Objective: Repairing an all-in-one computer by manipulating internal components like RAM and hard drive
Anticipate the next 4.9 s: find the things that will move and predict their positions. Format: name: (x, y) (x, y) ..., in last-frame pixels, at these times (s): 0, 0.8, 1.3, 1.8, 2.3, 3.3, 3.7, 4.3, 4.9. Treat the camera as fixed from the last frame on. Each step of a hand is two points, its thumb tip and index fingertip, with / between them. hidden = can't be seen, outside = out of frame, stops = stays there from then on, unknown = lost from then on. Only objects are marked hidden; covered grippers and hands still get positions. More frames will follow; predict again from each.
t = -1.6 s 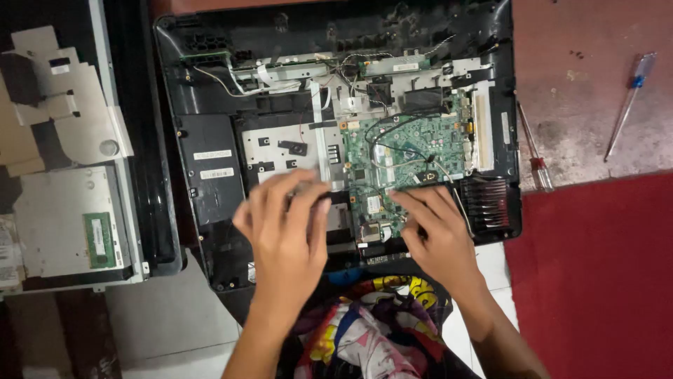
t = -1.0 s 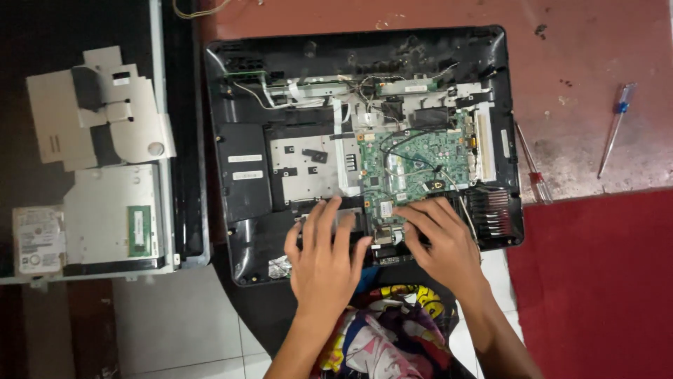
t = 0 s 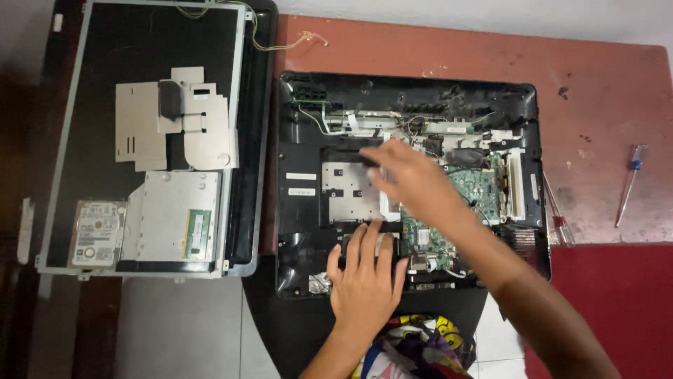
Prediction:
small black plastic bracket: (367, 160) (356, 69) (347, 97) hidden hidden hidden hidden hidden hidden
right hand: (369, 174)/(361, 151) (360, 72)/(349, 66) (346, 101)/(338, 93) (340, 106)/(332, 96) (338, 109)/(332, 101) (340, 109)/(338, 106) (337, 113)/(328, 99) (332, 101)/(332, 100) (337, 103)/(343, 85)

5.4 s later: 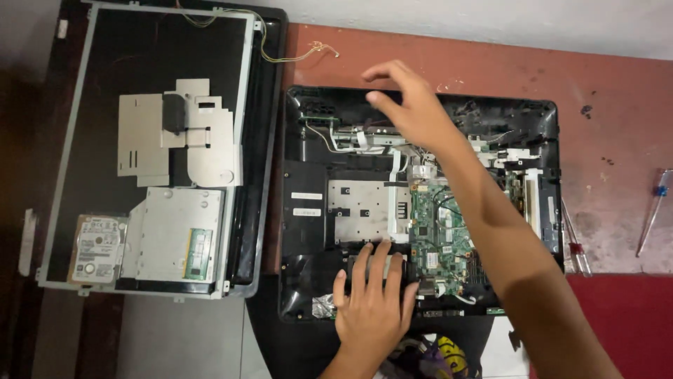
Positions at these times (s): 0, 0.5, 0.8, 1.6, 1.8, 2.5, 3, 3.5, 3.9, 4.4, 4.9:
green RAM stick: (198, 254) (198, 254) (198, 254) (198, 254) (199, 252) (393, 295) (517, 260) (548, 275) (536, 275) (570, 264) (604, 238)
thin black cable: (452, 196) (452, 196) (452, 196) (452, 196) (452, 196) (452, 196) (452, 196) (458, 178) (512, 154) (504, 124) (481, 184)
left hand: (415, 280)/(399, 258) (419, 282)/(401, 259) (420, 285)/(400, 259) (404, 285)/(399, 279) (403, 287)/(404, 274) (411, 289)/(400, 257) (459, 264)/(437, 233) (469, 203)/(477, 192) (537, 164)/(543, 152) (556, 143)/(548, 144) (515, 194)/(525, 199)
right hand: (371, 93)/(365, 78) (370, 132)/(360, 128) (361, 164)/(346, 141) (194, 275)/(168, 232) (199, 265)/(178, 255) (394, 301)/(401, 268) (526, 263)/(550, 238) (556, 278)/(581, 259) (548, 281)/(567, 262) (578, 268)/(588, 248) (578, 227)/(583, 208)

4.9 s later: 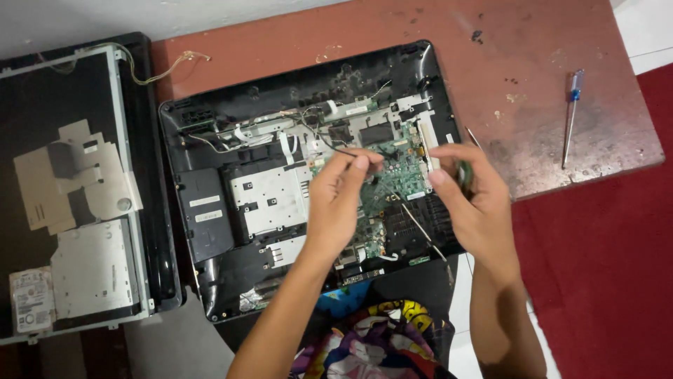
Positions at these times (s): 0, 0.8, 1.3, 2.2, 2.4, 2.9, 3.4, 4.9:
green RAM stick: (465, 177) (407, 122) (403, 123) (398, 125) (396, 126) (395, 127) (395, 128) (441, 103)
thin black cable: (349, 154) (377, 150) (378, 115) (377, 115) (375, 116) (376, 117) (379, 116) (377, 111)
left hand: (363, 158)/(380, 159) (379, 161)/(368, 140) (372, 127)/(370, 101) (367, 113)/(367, 97) (368, 115)/(366, 98) (369, 115)/(363, 102) (368, 107)/(363, 106) (377, 119)/(364, 103)
right hand: (432, 174)/(431, 153) (387, 123)/(381, 117) (390, 125)/(385, 116) (382, 121)/(381, 115) (382, 122)/(383, 119) (383, 121)/(384, 121) (387, 122)/(387, 120) (410, 102)/(410, 91)

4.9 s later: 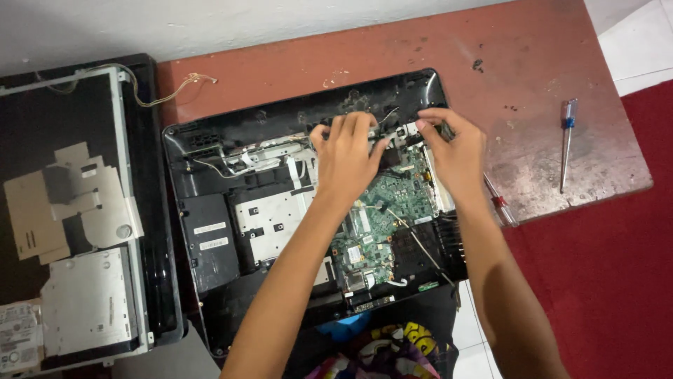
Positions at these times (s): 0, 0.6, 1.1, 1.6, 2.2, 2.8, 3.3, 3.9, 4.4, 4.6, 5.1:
green RAM stick: (446, 131) (431, 124) (423, 133) (443, 147) (472, 166) (422, 153) (408, 148) (415, 148) stops
thin black cable: (381, 135) (383, 117) (378, 104) (383, 121) (390, 147) (395, 156) (366, 156) (373, 162) (379, 162) stops
left hand: (383, 144)/(372, 129) (373, 133)/(372, 124) (366, 106)/(368, 105) (363, 134)/(370, 136) (383, 164)/(382, 164) (384, 166)/(389, 170) (352, 164)/(350, 156) (363, 174)/(364, 160) (376, 182)/(368, 168) (375, 181)/(367, 169) (373, 185)/(368, 176)
right hand: (415, 128)/(415, 118) (411, 125)/(408, 113) (408, 133)/(396, 124) (404, 128)/(390, 122) (446, 162)/(450, 128) (400, 167)/(398, 160) (397, 161)/(391, 159) (400, 160)/(400, 154) (407, 164)/(410, 159) (405, 162)/(407, 158) (405, 162)/(404, 157)

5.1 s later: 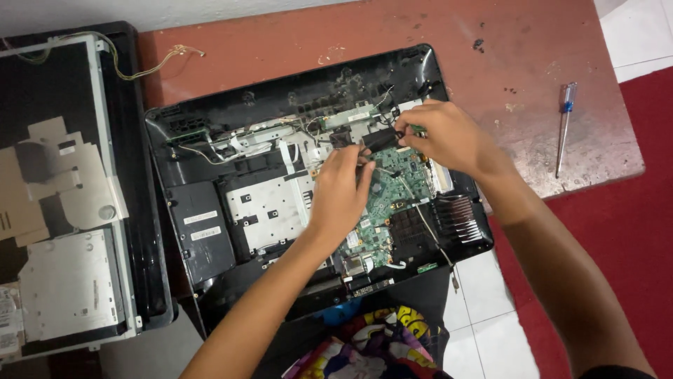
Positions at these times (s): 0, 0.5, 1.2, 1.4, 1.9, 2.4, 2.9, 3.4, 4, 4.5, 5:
green RAM stick: (419, 131) (409, 128) (412, 129) (409, 131) (415, 135) (417, 149) (433, 151) (392, 197) (385, 196) (371, 197) (371, 191)
left hand: (372, 164)/(367, 155) (371, 165)/(367, 161) (371, 170)/(366, 155) (373, 171)/(367, 154) (375, 172)/(368, 154) (380, 178)/(377, 148) (339, 230)/(318, 187) (372, 237)/(368, 207) (363, 232)/(354, 208) (354, 233)/(354, 202) (353, 238)/(351, 207)
right hand: (404, 142)/(403, 137) (401, 141)/(397, 137) (402, 141)/(394, 135) (401, 144)/(393, 136) (402, 145)/(389, 129) (406, 160)/(391, 128) (422, 166)/(409, 122) (378, 210)/(391, 179) (388, 199)/(388, 170) (363, 217)/(374, 174) (361, 214)/(375, 167)

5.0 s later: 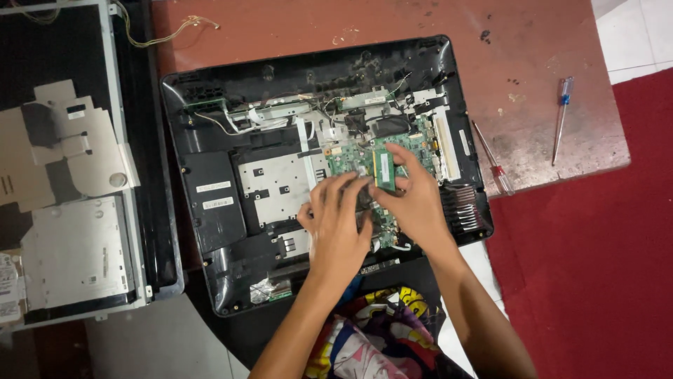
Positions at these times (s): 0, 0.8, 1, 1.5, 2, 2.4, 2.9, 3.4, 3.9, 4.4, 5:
green RAM stick: (384, 169) (379, 180) (372, 176) (365, 178) (365, 180) (364, 182) (366, 180) (368, 179) (368, 179) hidden hidden
left hand: (365, 215)/(366, 183) (362, 209)/(355, 181) (361, 208)/(352, 181) (361, 209)/(352, 179) (360, 208)/(352, 178) (360, 210)/(351, 179) (361, 210)/(353, 179) (363, 209)/(357, 176) (389, 216)/(366, 183) (403, 211)/(375, 196) (406, 217)/(375, 190)
right hand: (374, 192)/(389, 146) (383, 183)/(386, 152) (374, 180)/(378, 154) (367, 181)/(368, 158) (372, 180)/(366, 157) (372, 183)/(373, 159) (371, 182)/(396, 143) (382, 178)/(399, 155) (442, 216)/(459, 199) (449, 206)/(459, 190) (448, 206)/(451, 189)

